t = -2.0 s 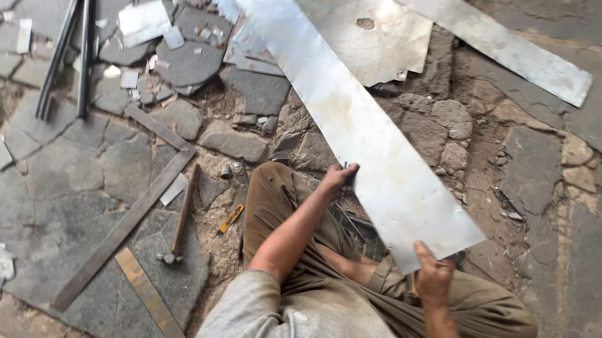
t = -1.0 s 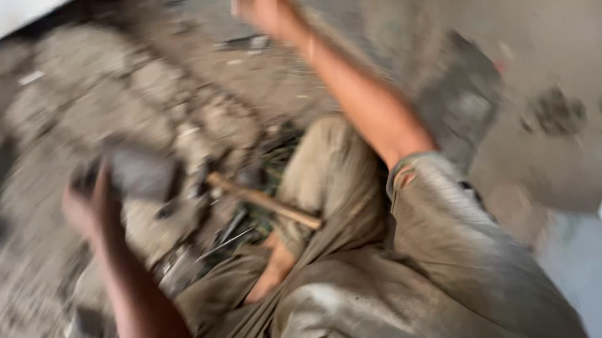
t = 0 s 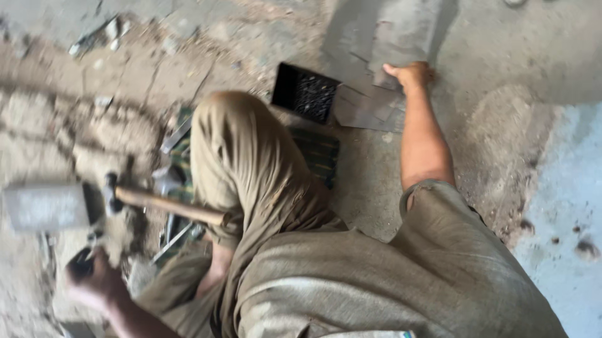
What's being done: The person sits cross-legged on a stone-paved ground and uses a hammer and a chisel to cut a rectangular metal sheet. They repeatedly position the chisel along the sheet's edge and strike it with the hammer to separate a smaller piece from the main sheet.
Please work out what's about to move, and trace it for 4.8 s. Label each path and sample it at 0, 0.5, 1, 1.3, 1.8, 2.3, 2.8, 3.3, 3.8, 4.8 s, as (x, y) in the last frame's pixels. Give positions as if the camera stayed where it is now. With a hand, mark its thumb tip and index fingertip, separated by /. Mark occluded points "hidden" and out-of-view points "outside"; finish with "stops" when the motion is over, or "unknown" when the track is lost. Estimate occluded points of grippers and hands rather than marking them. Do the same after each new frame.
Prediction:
notched rectangular metal sheet: (404, 39) (390, 60) (410, 52) outside outside outside (15, 267) (13, 268) (12, 255) (11, 235)
ball-peen hammer with light wooden handle: (162, 204) (162, 204) (162, 204) (162, 204) (162, 204) (148, 210) (6, 233) outside outside outside
left hand: (101, 254)/(94, 256) (101, 208)/(35, 220) (98, 203)/(25, 204) (79, 221)/(52, 229) outside/(17, 281) (11, 240)/(15, 240) (47, 272)/(43, 298) (37, 275)/(41, 285) (24, 263)/(30, 274) (10, 242)/(14, 256)
right hand: (385, 67)/(420, 64) (374, 86)/(400, 106) (399, 74)/(405, 77) (328, 12)/outside outside (140, 205)/(144, 186) (36, 211)/outside (20, 203)/outside (23, 225)/outside (46, 227)/outside

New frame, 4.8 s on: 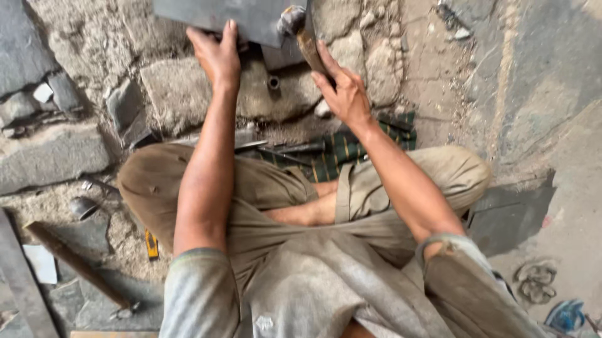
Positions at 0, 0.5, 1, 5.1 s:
notched rectangular metal sheet: (235, 15) (261, 30) (301, 43) hidden
ball-peen hammer with light wooden handle: (318, 64) (313, 81) (371, 140) (378, 127)
left hand: (230, 18)/(205, 21) (235, 16)/(208, 11) (257, 27)/(239, 17) (264, 90)/(263, 87)
right hand: (316, 77)/(326, 48) (310, 93)/(316, 61) (377, 119)/(373, 106) (374, 104)/(375, 83)

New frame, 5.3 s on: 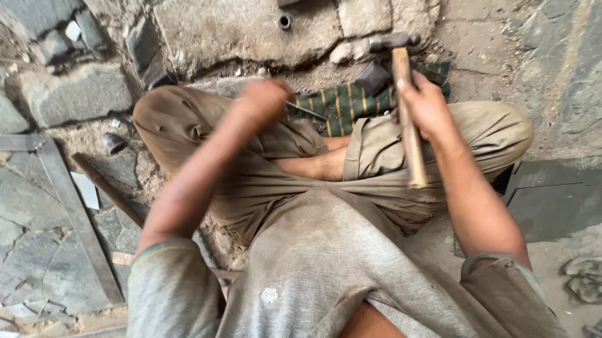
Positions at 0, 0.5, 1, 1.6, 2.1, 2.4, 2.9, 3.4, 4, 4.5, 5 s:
ball-peen hammer with light wooden handle: (407, 108) (407, 84) (406, 58) (406, 58) (406, 58) (406, 58) (413, 75) (376, 60) (390, 65) (376, 48) (365, 11)
thin pointed steel chisel: (303, 110) (276, 50) outside outside outside outside outside outside outside outside outside
left hand: (280, 97)/(286, 96) (278, 73)/(279, 69) outside outside outside outside outside outside outside outside outside
right hand: (397, 80)/(406, 61) outside outside outside/(340, 1) outside/(347, 5) (401, 61)/(426, 47) (402, 99)/(408, 77) (373, 77)/(376, 76) (387, 91)/(386, 84) (373, 76)/(379, 81) (351, 36)/(362, 33)

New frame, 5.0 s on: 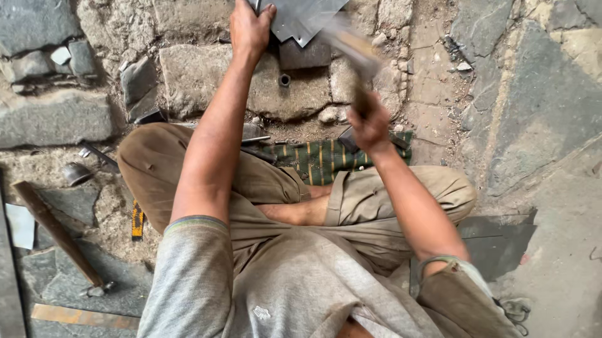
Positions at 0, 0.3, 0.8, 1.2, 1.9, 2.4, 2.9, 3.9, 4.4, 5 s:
notched rectangular metal sheet: (303, 15) (298, 19) (298, 30) (296, 59) (302, 66) (302, 66) (307, 63) (311, 63) (311, 66) (311, 74)
ball-peen hammer with light wooden handle: (360, 89) (367, 81) (353, 117) (356, 152) stops
thin pointed steel chisel: (257, 7) hidden hidden hidden hidden (279, 61) (290, 58) (291, 61) (294, 65) (298, 62)
left hand: (273, 8)/(253, 8) (270, 10)/(262, 12) (263, 14)/(255, 17) (257, 36)/(249, 35) (230, 27)/(228, 32) (269, 47)/(267, 44) (298, 61)/(291, 54) (294, 54)/(288, 52) (297, 56)/(295, 55) (302, 66)/(295, 62)
right hand: (351, 105)/(356, 104) (356, 107)/(355, 105) (353, 123)/(347, 141) (360, 143)/(348, 163) (360, 142)/(347, 162) (361, 141)/(349, 161) (328, 69)/(336, 65) (325, 65)/(327, 64) (325, 68)/(327, 67) (349, 153)/(343, 158)

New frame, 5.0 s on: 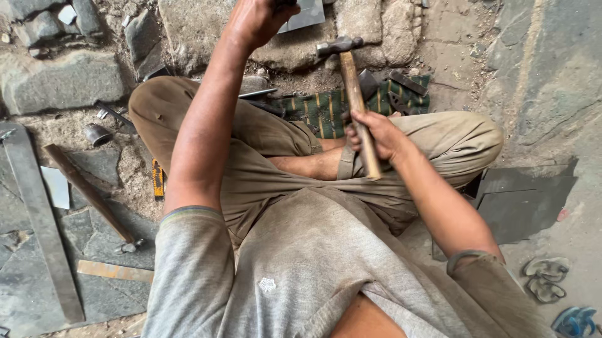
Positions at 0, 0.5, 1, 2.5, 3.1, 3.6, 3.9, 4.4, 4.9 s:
notched rectangular metal sheet: (305, 12) (305, 12) (305, 12) outside outside outside outside (306, 13) (308, 17)
ball-peen hammer with light wooden handle: (357, 105) (408, 98) (359, 67) (335, 25) (351, 115) (350, 98) (350, 98) (349, 110) (347, 109)
thin pointed steel chisel: (292, 7) (296, 6) (286, 7) outside outside outside outside (229, 24) (232, 27)
small steel socket: hidden hidden hidden (286, 34) (282, 39) (280, 42) (278, 45) hidden hidden
left hand: (297, 12)/(289, 8) (297, 15)/(292, 8) (291, 9)/(289, 3) outside outside outside outside (248, 33)/(245, 26) (249, 35)/(246, 31)
right hand: (351, 110)/(346, 117) (384, 99)/(387, 85) (365, 93)/(373, 95) (341, 57)/(348, 61) (334, 107)/(350, 91) (256, 69)/(258, 47) (279, 51)/(282, 25) (336, 110)/(359, 80) (341, 109)/(336, 106)

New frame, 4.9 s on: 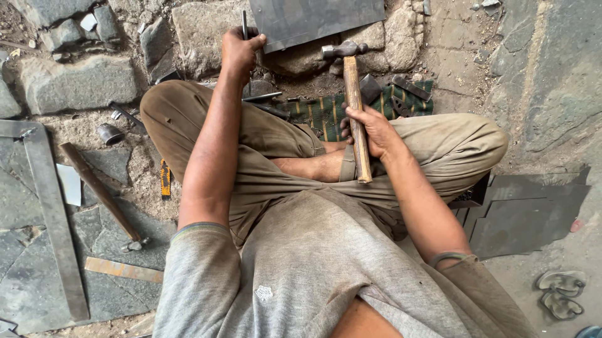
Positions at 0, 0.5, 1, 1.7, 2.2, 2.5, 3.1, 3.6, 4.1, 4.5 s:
notched rectangular metal sheet: (318, 19) (318, 17) (318, 17) (318, 17) (318, 17) outside outside (283, 4) (252, 13) (250, 12)
ball-peen hammer with light wooden handle: (356, 110) (369, 113) (368, 112) (373, 75) (356, 105) (359, 98) (335, 45) (359, 103) (349, 135) (349, 135)
thin pointed steel chisel: (245, 30) (253, 22) (280, 18) (284, 24) (269, 13) (249, 17) outside (199, 8) outside (185, 1)
left hand: (261, 38)/(258, 35) (254, 14)/(244, 4) (287, 24)/(286, 18) (291, 32)/(287, 21) (269, 21)/(271, 12) (268, 22)/(266, 21) outside (218, 5)/(212, 1) (172, 3)/outside outside
right hand: (349, 110)/(345, 108) (362, 136)/(361, 131) (362, 130)/(363, 126) (374, 96)/(369, 94) (368, 114)/(364, 126) (368, 103)/(360, 115) (350, 65)/(353, 71) (368, 97)/(356, 120) (323, 55)/(322, 57) (312, 40)/(313, 42)

